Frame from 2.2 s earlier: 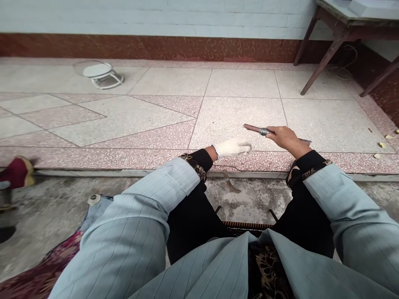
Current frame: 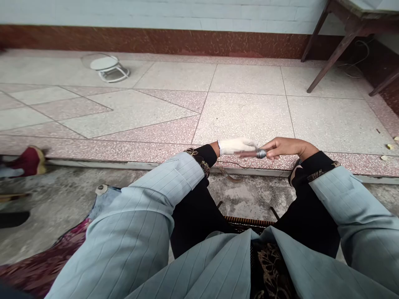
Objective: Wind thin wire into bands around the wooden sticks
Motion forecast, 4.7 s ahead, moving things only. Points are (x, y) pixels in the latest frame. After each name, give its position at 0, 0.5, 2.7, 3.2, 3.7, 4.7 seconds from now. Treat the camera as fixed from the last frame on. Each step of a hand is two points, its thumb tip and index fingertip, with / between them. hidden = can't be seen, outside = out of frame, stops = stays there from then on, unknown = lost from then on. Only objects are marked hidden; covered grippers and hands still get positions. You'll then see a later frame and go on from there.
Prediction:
wooden stick with wire band: (268, 153) (276, 136) (267, 142) (274, 153) (273, 136) (273, 138)
right hand: (268, 158)/(260, 158) (270, 137)/(267, 135) (263, 144)/(259, 145) (270, 157)/(267, 157) (269, 138)/(264, 140) (268, 138)/(269, 143)

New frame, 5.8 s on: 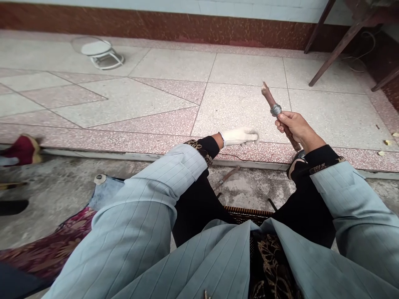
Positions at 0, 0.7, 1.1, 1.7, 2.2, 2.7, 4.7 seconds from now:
wooden stick with wire band: (281, 117) (270, 151) (278, 124) (269, 148) (276, 129) (274, 129) (275, 138)
left hand: (261, 137)/(258, 143) (257, 139)/(256, 141) (260, 146)/(258, 149) (257, 138)/(257, 141) (259, 147)/(257, 150) (256, 138)/(255, 141) (263, 136)/(264, 140)
right hand: (275, 116)/(276, 121) (268, 154)/(264, 154) (273, 125)/(273, 127) (268, 153)/(262, 153) (272, 133)/(271, 132) (270, 135)/(266, 137) (273, 142)/(270, 145)

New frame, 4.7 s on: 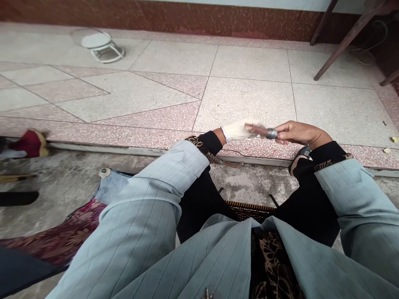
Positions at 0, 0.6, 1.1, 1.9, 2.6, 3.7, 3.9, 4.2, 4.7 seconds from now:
wooden stick with wire band: (278, 135) (281, 137) (279, 128) (274, 149) (281, 124) (276, 130) (281, 142) (279, 135) (281, 126)
thin metal wire: (242, 148) (246, 156) (245, 150) (244, 153) (245, 154) (245, 153) (247, 157) (246, 152) (248, 155)
left hand: (265, 133)/(266, 136) (258, 151)/(258, 153) (262, 138)/(261, 142) (259, 145)/(258, 148) (262, 147)/(261, 149) (259, 145)/(258, 149) (258, 151)/(256, 153) (264, 141)/(263, 146) (262, 150)/(262, 149)
right hand: (276, 139)/(272, 142) (272, 140)/(272, 139) (276, 128)/(275, 132) (273, 155)/(268, 155) (275, 127)/(275, 127) (270, 133)/(271, 135) (271, 147)/(273, 146) (276, 139)/(273, 142) (275, 129)/(276, 130)

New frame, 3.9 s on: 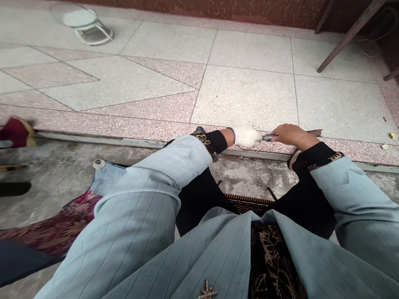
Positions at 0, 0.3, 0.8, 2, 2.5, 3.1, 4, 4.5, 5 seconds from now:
wooden stick with wire band: (282, 136) (281, 128) (283, 120) (278, 145) (279, 118) (282, 140) (280, 125) (274, 122) (277, 130)
thin metal wire: (247, 150) (246, 146) (248, 149) (246, 148) (244, 145) (247, 150) (247, 149) (242, 149) (240, 157)
left hand: (259, 145)/(256, 147) (266, 134)/(264, 139) (262, 143)/(262, 142) (259, 142)/(258, 143) (262, 134)/(258, 138) (262, 147)/(262, 147) (259, 141)/(260, 142) (258, 142)/(255, 147) (256, 151)/(252, 153)
right hand: (271, 140)/(273, 140) (278, 133)/(275, 135) (277, 122)/(277, 123) (273, 150)/(270, 150) (274, 118)/(273, 122) (274, 146)/(273, 146) (275, 128)/(275, 128) (270, 126)/(267, 128) (272, 132)/(271, 135)

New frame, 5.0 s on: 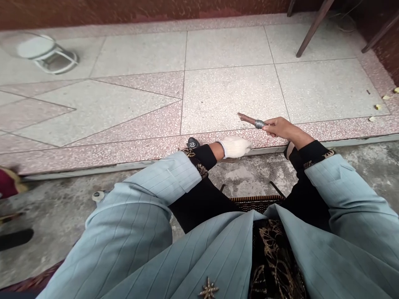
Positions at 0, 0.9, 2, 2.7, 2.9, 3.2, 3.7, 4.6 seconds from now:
wooden stick with wire band: (267, 127) (282, 131) (276, 117) (278, 134) (277, 129) (272, 126) (277, 133) (279, 150)
right hand: (262, 130)/(263, 133) (277, 135)/(269, 136) (271, 120)/(270, 123) (277, 138)/(272, 140) (277, 129)/(273, 133) (267, 128)/(267, 130) (273, 137)/(268, 139) (273, 156)/(272, 155)

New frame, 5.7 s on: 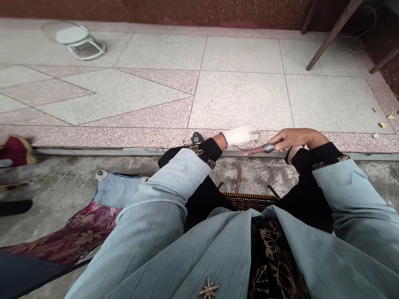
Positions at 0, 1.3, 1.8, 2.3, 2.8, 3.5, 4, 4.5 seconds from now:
wooden stick with wire band: (278, 146) (282, 134) (282, 133) (280, 130) (281, 124) (285, 115) (285, 138) (280, 121)
thin metal wire: (242, 149) (247, 155) (247, 157) (245, 151) (246, 157) (246, 154) (247, 156) (246, 152)
left hand: (259, 141)/(259, 144) (267, 144)/(267, 146) (263, 149)/(262, 152) (265, 138)/(264, 141) (262, 147)/(259, 152) (265, 146)/(265, 148) (260, 150)/(262, 150) (262, 139)/(263, 143)
right hand: (275, 150)/(269, 150) (278, 139)/(275, 142) (271, 135)/(275, 135) (278, 133)/(274, 137) (276, 125)/(276, 128) (280, 113)/(280, 118) (276, 144)/(278, 144) (277, 122)/(276, 126)

